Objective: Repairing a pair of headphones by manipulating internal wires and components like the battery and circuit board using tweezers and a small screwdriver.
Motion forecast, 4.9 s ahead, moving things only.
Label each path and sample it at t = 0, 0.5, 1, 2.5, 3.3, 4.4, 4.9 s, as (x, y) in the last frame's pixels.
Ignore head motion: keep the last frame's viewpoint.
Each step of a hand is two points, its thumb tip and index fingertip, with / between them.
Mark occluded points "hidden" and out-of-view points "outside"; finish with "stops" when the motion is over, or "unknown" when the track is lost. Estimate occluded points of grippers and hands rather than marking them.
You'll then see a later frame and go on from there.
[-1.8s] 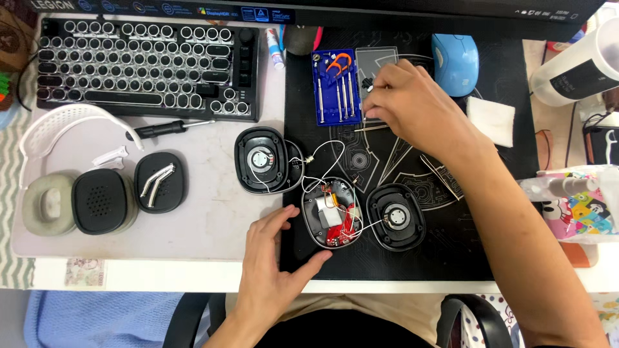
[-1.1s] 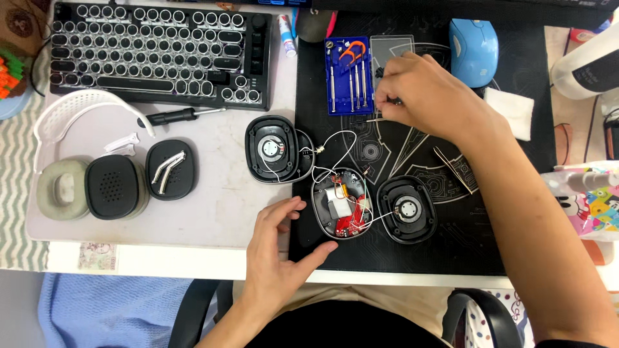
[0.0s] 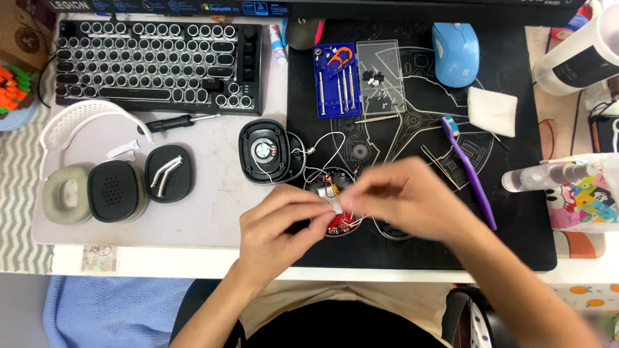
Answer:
small silver precision screwdriver: (378, 119) (370, 122) (364, 202) (333, 198) (373, 214) (358, 193) (361, 189)
left hand: (332, 215)/(330, 207) (295, 194)/(289, 203) (312, 209)/(310, 199) (306, 198)/(305, 194) (328, 237)/(352, 213) (327, 233)/(354, 195) (350, 228)/(351, 195)
right hand: (342, 205)/(337, 208) (373, 123)/(375, 121) (360, 215)/(351, 203) (333, 199)/(324, 199) (374, 216)/(365, 214) (358, 194)/(357, 191) (357, 193)/(358, 189)

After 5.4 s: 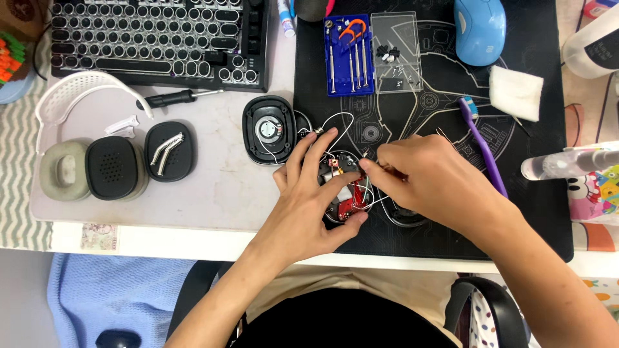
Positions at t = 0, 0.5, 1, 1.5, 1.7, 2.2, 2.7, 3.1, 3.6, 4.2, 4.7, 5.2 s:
small silver precision screwdriver: (371, 164) (365, 168) (366, 166) (364, 163) (366, 161) (399, 159) (417, 65) (404, 70) (361, 188) (366, 194) (412, 255) (375, 239)
left hand: (366, 215)/(361, 177) (362, 217)/(362, 178) (363, 218)/(360, 180) (363, 218)/(361, 176) (364, 220)/(359, 176) (363, 218)/(357, 179) (339, 201)/(342, 191) (323, 192)/(332, 188) (346, 207)/(344, 192) (333, 201)/(338, 198) (328, 215)/(327, 219) (324, 215)/(328, 210)
right hand: (367, 166)/(405, 180) (359, 176)/(380, 176) (351, 179)/(390, 173) (363, 170)/(390, 176) (365, 168)/(391, 176) (422, 135)/(398, 154) (406, 69)/(406, 69) (402, 78)/(398, 76) (358, 199)/(351, 194) (365, 213)/(351, 221) (416, 276)/(363, 252) (361, 241)/(342, 236)

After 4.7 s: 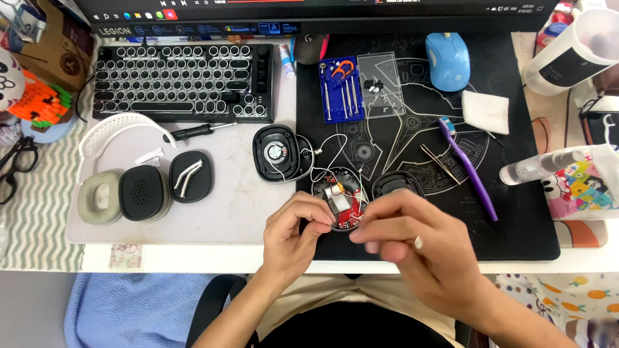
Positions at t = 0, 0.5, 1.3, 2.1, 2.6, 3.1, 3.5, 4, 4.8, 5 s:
small silver precision screwdriver: (392, 235) (365, 230) (359, 210) (355, 211) (359, 206) (392, 208) (399, 219) (411, 224) (384, 221) (372, 218)
left hand: (327, 219)/(326, 222) (323, 217)/(327, 215) (335, 212)/(342, 208) (339, 231)/(345, 216) (342, 228)/(344, 214) (341, 215)/(344, 212) (344, 215)/(344, 215) (349, 209)/(352, 208) (340, 214)/(348, 215) (341, 214)/(344, 212)
right hand: (393, 247)/(355, 240) (354, 234)/(338, 230) (356, 210)/(349, 212) (346, 211)/(347, 216) (351, 207)/(351, 209) (384, 206)/(379, 206) (389, 220)/(386, 216) (398, 221)/(397, 222) (371, 224)/(367, 223) (361, 221)/(360, 214)

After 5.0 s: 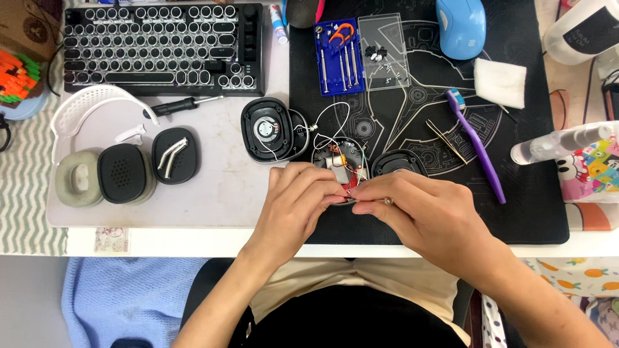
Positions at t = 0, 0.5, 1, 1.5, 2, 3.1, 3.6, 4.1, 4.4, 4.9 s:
small silver precision screwdriver: (371, 200) (365, 199) (363, 203) (355, 187) (349, 185) hidden hidden hidden hidden (427, 126)
left hand: (338, 195)/(341, 193) (333, 191)/(334, 185) (332, 189)/(336, 188) (328, 200)/(346, 188) (322, 215)/(344, 189) (338, 207)/(335, 193) stops
right hand: (359, 204)/(358, 196) (354, 202)/(350, 199) (357, 201)/(349, 204) (357, 187)/(346, 194) (351, 187)/(341, 188) (353, 176)/(354, 188) (348, 181)/(365, 193) (346, 185)/(365, 190) (344, 188)/(361, 190) (417, 124)/(416, 125)

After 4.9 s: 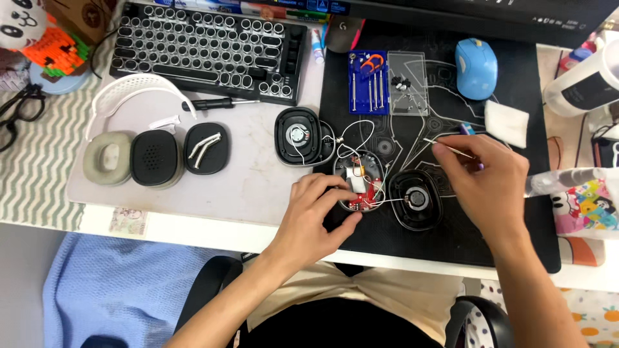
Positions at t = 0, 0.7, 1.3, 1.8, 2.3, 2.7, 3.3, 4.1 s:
open headphone earcup with red circuit board and battery: (359, 181) (359, 178) (364, 178) (352, 183) (352, 187) (351, 188) (350, 186) (355, 194)
small silver precision screwdriver: (449, 148) (422, 118) stops
left hand: (359, 213)/(355, 198) (320, 187)/(323, 182) (334, 191)/(330, 159) (357, 187)/(357, 169) (353, 189)/(354, 174) (354, 193)/(353, 175) (353, 192)/(351, 171) (355, 194)/(358, 170)
right hand: (439, 146)/(437, 147) (392, 189)/(392, 148) (368, 213)/(378, 145) (361, 211)/(372, 183) (370, 189)/(375, 189) (378, 186)/(383, 190) (363, 195)/(368, 190) (395, 165)/(388, 153)

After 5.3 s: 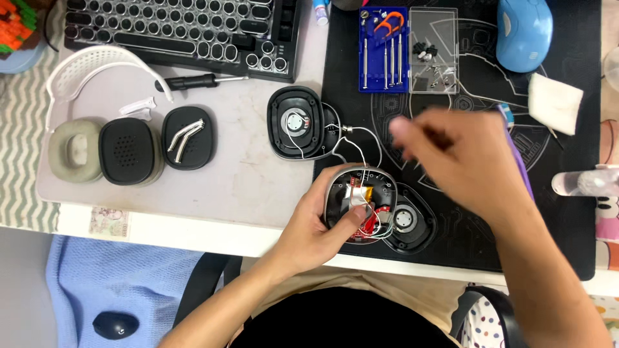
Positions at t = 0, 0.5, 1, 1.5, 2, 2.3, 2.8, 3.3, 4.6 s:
left hand: (363, 207)/(362, 169) (349, 218)/(363, 169) (359, 220)/(361, 162) (365, 220)/(361, 160) (367, 216)/(367, 170) (368, 221)/(368, 169) (372, 215)/(366, 171) (366, 210)/(366, 168) (365, 209)/(365, 165)
right hand: (395, 130)/(403, 156) (364, 143)/(356, 149) (372, 135)/(365, 133) (380, 137)/(367, 139) (370, 167)/(364, 162) (385, 147)/(382, 148) (382, 164)/(379, 133) (398, 228)/(393, 212) (408, 222)/(411, 217)

